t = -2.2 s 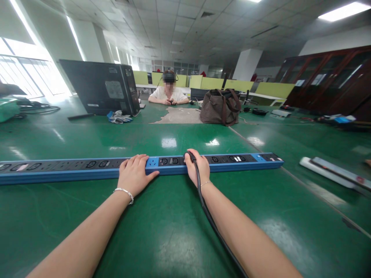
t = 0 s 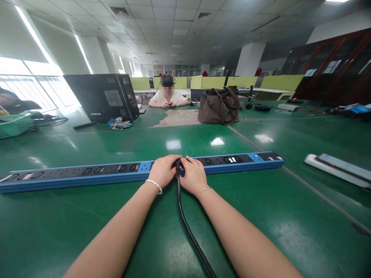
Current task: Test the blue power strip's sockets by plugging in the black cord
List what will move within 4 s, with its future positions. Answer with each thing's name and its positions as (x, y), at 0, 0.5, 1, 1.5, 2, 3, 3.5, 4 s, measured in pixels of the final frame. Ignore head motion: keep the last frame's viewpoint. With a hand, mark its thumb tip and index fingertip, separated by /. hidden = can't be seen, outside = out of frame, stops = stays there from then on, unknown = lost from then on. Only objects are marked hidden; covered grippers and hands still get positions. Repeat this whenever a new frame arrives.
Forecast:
black power cord with plug: (179, 165) (178, 164) (178, 163) (159, 148) (136, 164) (141, 167) stops
left hand: (176, 166)/(180, 157) (179, 166)/(181, 158) (178, 165)/(180, 158) (164, 149)/(163, 141) (142, 166)/(142, 159) (145, 169)/(146, 160) stops
right hand: (179, 171)/(178, 159) (187, 166)/(181, 160) (189, 163)/(185, 160) stops

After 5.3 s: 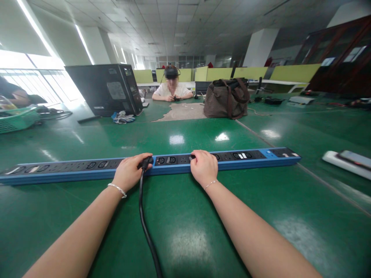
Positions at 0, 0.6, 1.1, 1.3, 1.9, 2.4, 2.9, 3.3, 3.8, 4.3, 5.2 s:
black power cord with plug: (146, 162) (141, 156) (166, 160) (183, 156) (180, 156) (180, 157) (182, 158) (182, 160) (182, 163) stops
left hand: (150, 164)/(151, 156) (145, 158)/(143, 149) (171, 162)/(170, 152) (185, 159)/(186, 150) (182, 159)/(182, 150) (184, 159)/(183, 151) (185, 161)/(184, 152) (179, 158)/(181, 157) (171, 169)/(166, 153) stops
right hand: (196, 159)/(191, 155) (196, 159)/(191, 155) (197, 159)/(191, 155) (197, 159)/(191, 154) (196, 158)/(190, 156) (196, 159)/(190, 156) (196, 159)/(190, 156) (188, 163)/(179, 152) (180, 162)/(175, 156) (183, 162)/(178, 156) (182, 162)/(178, 153)

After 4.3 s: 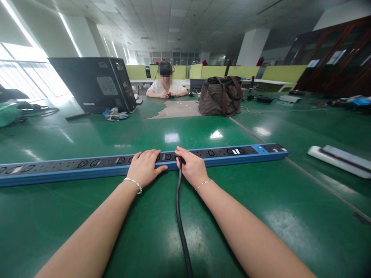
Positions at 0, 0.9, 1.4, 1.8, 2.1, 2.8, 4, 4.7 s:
black power cord with plug: (181, 160) (179, 160) (180, 160) (195, 146) (229, 145) (225, 150) stops
right hand: (179, 158)/(173, 153) (178, 158)/(174, 149) (177, 155)/(174, 148) (193, 145)/(191, 138) (225, 145)/(224, 139) (223, 151)/(220, 144) stops

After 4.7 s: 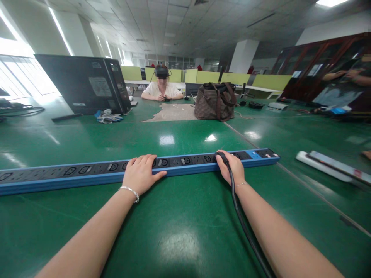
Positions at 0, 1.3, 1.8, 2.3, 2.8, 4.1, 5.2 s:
black power cord with plug: (221, 156) (250, 150) (249, 150) (248, 152) (249, 152) hidden (256, 152)
right hand: (218, 156)/(216, 152) (251, 150)/(247, 149) (249, 150)/(246, 149) (247, 153)/(243, 150) (246, 154)/(244, 150) unknown

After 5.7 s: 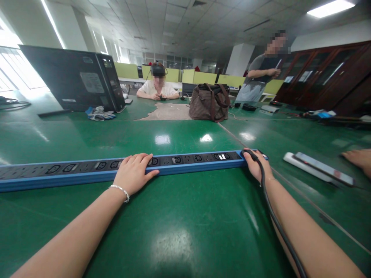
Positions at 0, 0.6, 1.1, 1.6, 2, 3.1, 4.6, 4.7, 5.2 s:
black power cord with plug: (246, 152) (248, 152) (250, 150) (253, 150) (240, 151) (240, 153) (238, 151) stops
right hand: (245, 154)/(243, 150) (245, 153)/(242, 151) (255, 149)/(251, 147) (257, 149)/(251, 147) (241, 150)/(238, 148) (236, 154)/(235, 150) (233, 151)/(232, 148) stops

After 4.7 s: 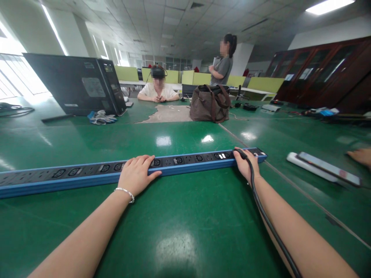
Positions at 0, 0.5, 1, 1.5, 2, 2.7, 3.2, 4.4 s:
black power cord with plug: (239, 152) (240, 152) (218, 150) (216, 153) (214, 157) (214, 156) (213, 155) (172, 157)
right hand: (236, 152)/(234, 149) (237, 151)/(235, 149) (218, 149)/(217, 145) (212, 153)/(210, 149) (210, 157)/(208, 151) (209, 156)/(207, 151) (214, 151)/(211, 149) (167, 156)/(168, 151)

